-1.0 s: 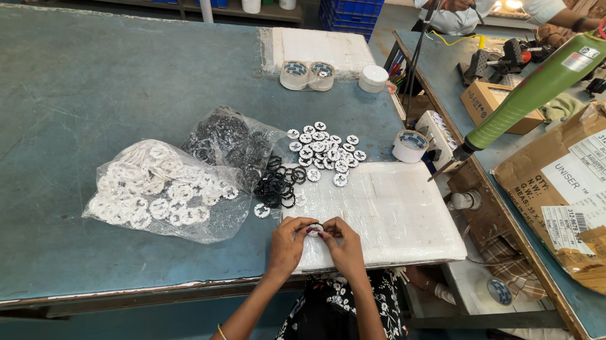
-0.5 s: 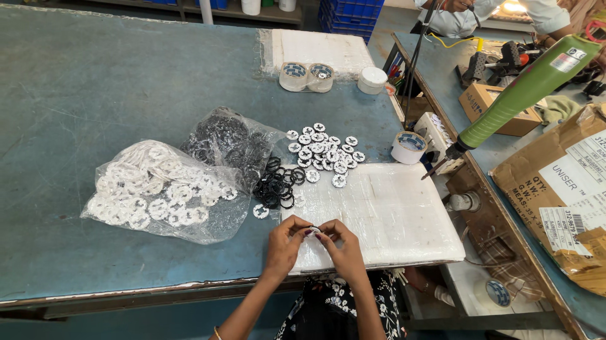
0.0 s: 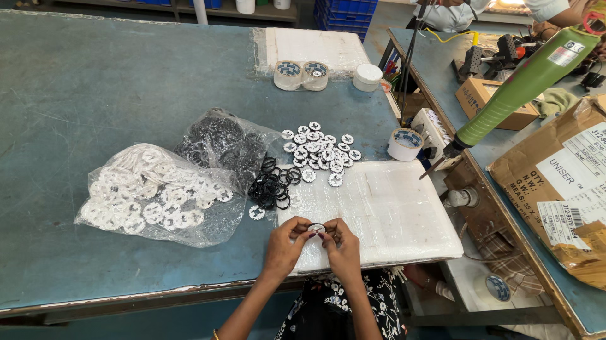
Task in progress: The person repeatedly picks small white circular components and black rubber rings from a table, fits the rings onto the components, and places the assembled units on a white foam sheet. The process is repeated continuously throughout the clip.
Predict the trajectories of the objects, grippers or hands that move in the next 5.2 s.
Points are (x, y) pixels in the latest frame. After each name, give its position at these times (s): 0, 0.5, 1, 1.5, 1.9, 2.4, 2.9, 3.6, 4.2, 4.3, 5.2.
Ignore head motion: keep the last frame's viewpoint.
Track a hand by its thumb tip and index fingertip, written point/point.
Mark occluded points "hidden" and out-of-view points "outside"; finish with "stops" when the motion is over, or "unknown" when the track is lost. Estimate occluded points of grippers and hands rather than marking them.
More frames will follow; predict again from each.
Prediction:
white plastic disc: (316, 229) (312, 232) (309, 232) (322, 222) (343, 169) (337, 163) hidden hidden hidden hidden hidden
white plastic disc: (294, 200) (294, 200) (294, 200) (294, 200) (294, 200) (294, 200) (294, 200) (294, 200) (319, 225) (320, 225) (326, 233)
small bunch of black rubber rings: hidden hidden hidden hidden hidden hidden (290, 176) (319, 206) stops
left hand: (312, 233)/(309, 227) (314, 232)/(309, 227) (312, 232)/(307, 230) (310, 225)/(307, 222) (293, 217)/(294, 215) (291, 222)/(291, 219) (303, 225)/(303, 223) (298, 223)/(298, 214) (291, 216)/(296, 210) (286, 215)/(294, 213) (285, 219)/(298, 219)
right hand: (323, 234)/(323, 229) (320, 235)/(319, 229) (313, 239)/(314, 233) (321, 224)/(322, 224) (340, 153)/(341, 154) (335, 159)/(331, 147) (293, 190)/(287, 172) (330, 212)/(329, 201) (317, 233)/(327, 218) (316, 231)/(326, 218) (326, 246)/(331, 226)

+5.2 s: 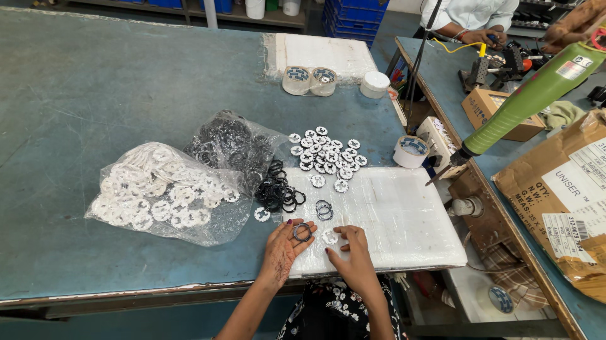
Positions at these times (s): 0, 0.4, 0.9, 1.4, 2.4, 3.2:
white plastic disc: (330, 236) (331, 236) (310, 237) (331, 228) (316, 231) (313, 234)
left hand: (289, 222)/(301, 222) (289, 223)/(300, 223) (289, 223)/(295, 223) (294, 225)/(303, 220) (302, 227)/(313, 219) (300, 229)/(313, 220)
right hand: (328, 250)/(334, 230) (326, 247)/(333, 228) (302, 239)/(319, 232) (328, 235)/(332, 225) (311, 238)/(319, 224) (304, 239)/(321, 232)

